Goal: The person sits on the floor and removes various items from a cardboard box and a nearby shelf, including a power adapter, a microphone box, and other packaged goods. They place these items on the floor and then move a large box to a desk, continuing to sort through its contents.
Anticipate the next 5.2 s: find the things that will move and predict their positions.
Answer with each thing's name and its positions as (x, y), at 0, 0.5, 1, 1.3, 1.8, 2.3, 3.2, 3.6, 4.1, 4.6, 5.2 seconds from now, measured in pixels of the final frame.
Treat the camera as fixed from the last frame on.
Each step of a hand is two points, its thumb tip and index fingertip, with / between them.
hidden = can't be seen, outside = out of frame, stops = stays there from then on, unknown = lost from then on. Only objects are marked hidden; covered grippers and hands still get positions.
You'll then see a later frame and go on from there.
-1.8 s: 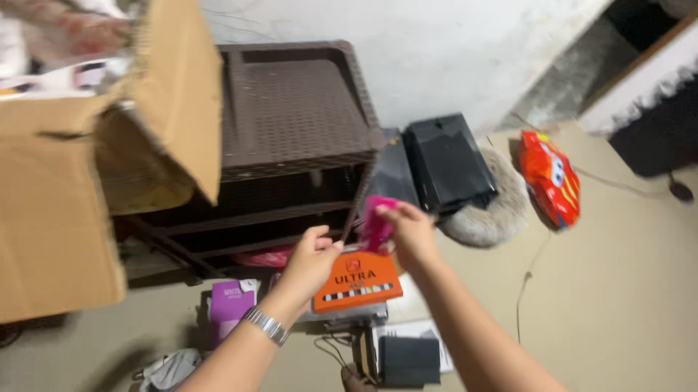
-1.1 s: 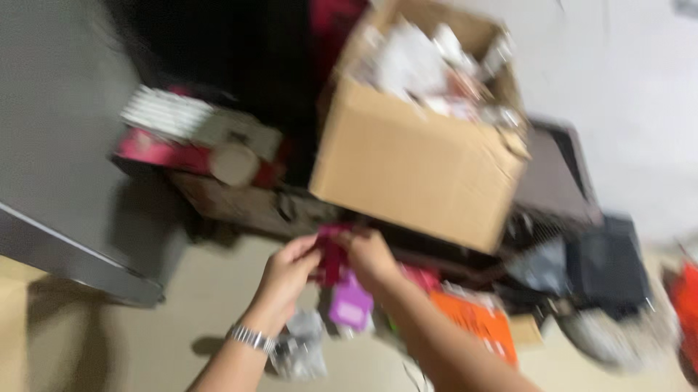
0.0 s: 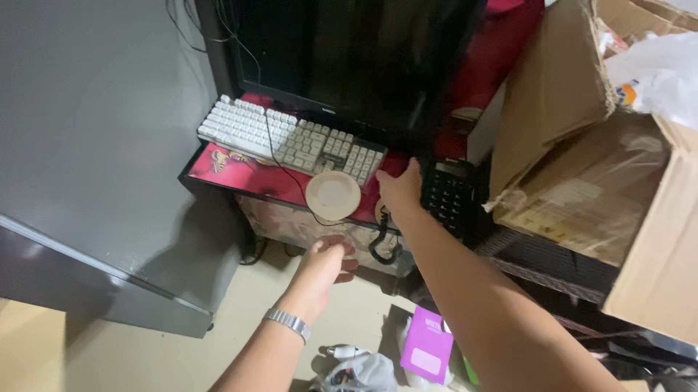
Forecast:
white spouted pouch with picture label: hidden hidden hidden hidden hidden (646, 183) (645, 181) outside outside outside (697, 213)
left hand: (342, 247)/(347, 240) (380, 262)/(383, 261) (552, 348)/(547, 344) outside outside (678, 71)/(624, 53) (665, 140)/(680, 72) outside/(674, 101) outside outside (697, 203)/(587, 166)
right hand: (380, 172)/(414, 159) (401, 223)/(410, 206) (583, 346)/(577, 322) outside outside outside (640, 164)/(631, 154) outside outside outside (664, 121)/(571, 172)

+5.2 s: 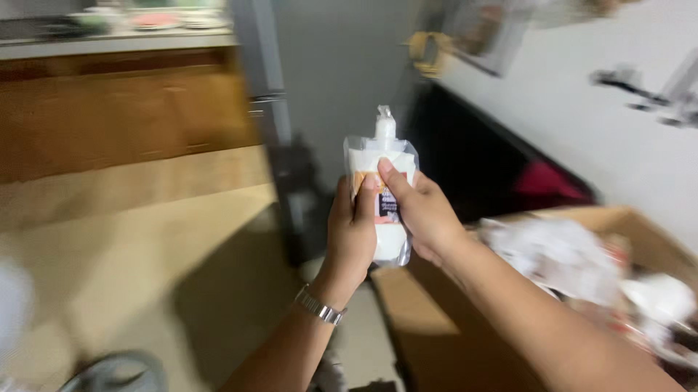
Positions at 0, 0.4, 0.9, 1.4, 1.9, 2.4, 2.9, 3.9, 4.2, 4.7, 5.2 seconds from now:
white spouted pouch with picture label: (382, 198) (177, 244) outside outside outside (22, 160) (57, 155) (77, 150) (74, 147) hidden hidden
black patterned cloth: (60, 27) (60, 27) (60, 27) (60, 27) (60, 27) (60, 27) (60, 27) (39, 97) (1, 98) outside outside
left hand: (367, 181)/(376, 179) (148, 229)/(170, 222) outside outside outside (8, 148)/(16, 158) (43, 143)/(51, 151) (63, 143)/(74, 150) (45, 137)/(60, 136) outside outside
right hand: (385, 166)/(372, 179) (165, 208)/(185, 204) outside outside outside (22, 146)/(31, 150) (107, 118)/(105, 97) (56, 73)/(57, 77) (35, 61)/(29, 68) outside outside

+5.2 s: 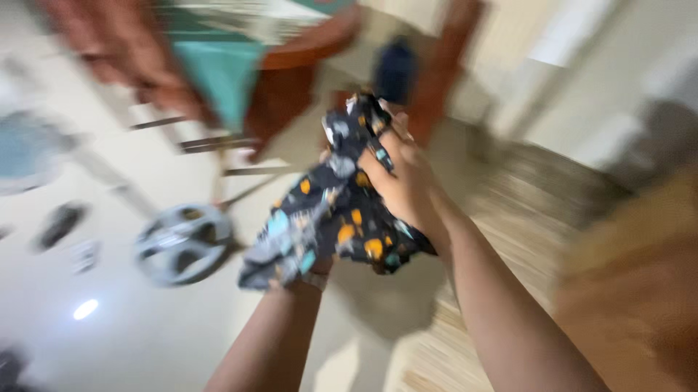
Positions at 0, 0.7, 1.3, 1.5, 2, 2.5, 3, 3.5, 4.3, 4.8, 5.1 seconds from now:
black patterned cloth: (333, 201) outside outside outside outside outside outside outside outside outside outside
left hand: (328, 170)/(353, 160) outside/(7, 239) outside outside outside outside outside outside outside outside outside
right hand: (364, 154)/(369, 120) outside outside outside outside outside outside outside outside outside outside

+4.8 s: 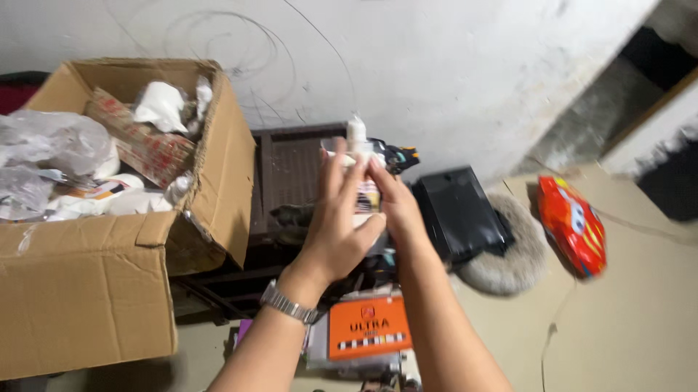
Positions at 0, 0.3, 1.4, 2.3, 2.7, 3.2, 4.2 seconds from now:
white spouted pouch with picture label: (362, 187) (341, 179) (246, 107) (278, 127) (278, 139) (274, 141) (343, 149)
black patterned cloth: (390, 161) (373, 139) (298, 153) (359, 132) (339, 141) (340, 188) (404, 124)
left hand: (372, 196)/(358, 154) (309, 133)/(335, 134) (199, 103)/(229, 84) (278, 108)/(283, 106) (288, 128)/(295, 127) (289, 130)/(291, 132) (359, 163)/(359, 153)
right hand: (376, 165)/(361, 167) (358, 142)/(351, 151) (311, 169)/(302, 138) (355, 120)/(360, 93) (336, 146)/(329, 128) (336, 160)/(333, 152) (356, 105)/(345, 107)

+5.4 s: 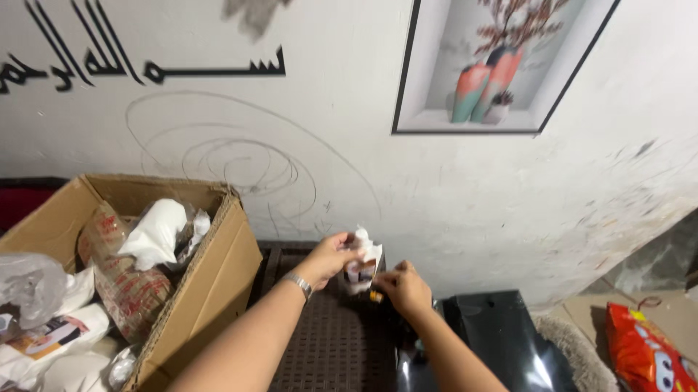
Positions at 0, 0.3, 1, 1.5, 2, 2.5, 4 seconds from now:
white spouted pouch with picture label: (361, 265) (361, 247) (359, 234) (350, 251) stops
black patterned cloth: (395, 310) (388, 289) (388, 279) (409, 341) (350, 379) (249, 383) outside
white spouted pouch with picture label: (82, 373) (82, 373) (82, 373) (82, 373) (82, 373) (82, 373) (44, 327)
left hand: (363, 252)/(362, 241) (360, 241)/(358, 231) (363, 236)/(349, 210) (350, 284)/(323, 247) (312, 304)/(301, 282) (240, 335)/(227, 304) (88, 347)/(7, 266)
right hand: (375, 281)/(379, 277) (377, 264)/(380, 262) (377, 256)/(391, 248) (389, 288)/(396, 289) (328, 305)/(336, 307) (241, 341)/(239, 318) (33, 297)/(37, 265)

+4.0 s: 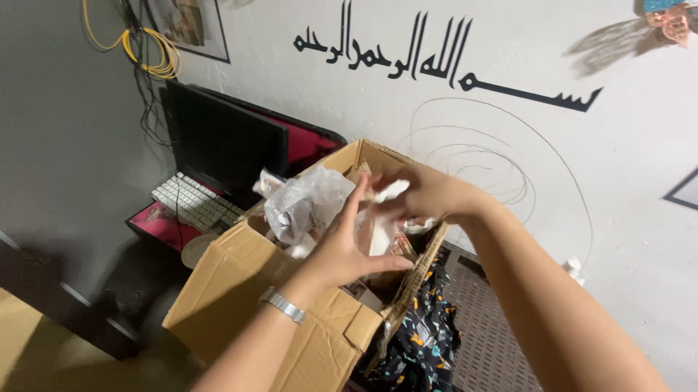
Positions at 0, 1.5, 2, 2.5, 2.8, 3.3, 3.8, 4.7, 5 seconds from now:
black patterned cloth: (420, 338) (497, 304) (503, 311) (483, 296) (473, 309) (480, 323) (472, 329) (464, 318) (461, 327)
white spouted pouch with picture label: (376, 231) (497, 254) (479, 264) (492, 251) (438, 233) (430, 244) (464, 248) (464, 247) (443, 241)
left hand: (398, 258)/(360, 183) (482, 275)/(489, 265) (465, 254)/(477, 242) (461, 258)/(478, 247) (407, 223)/(434, 216) (407, 237)/(439, 224) (443, 252)/(468, 242) (423, 243)/(461, 236) (413, 232)/(442, 232)
right hand: (380, 209)/(374, 190) (479, 316)/(482, 276) (479, 295)/(532, 261) (485, 295)/(499, 262) (465, 332)/(465, 297) (471, 318)/(472, 270) (451, 298)/(462, 263) (438, 313)/(447, 258) (430, 319)/(435, 272)

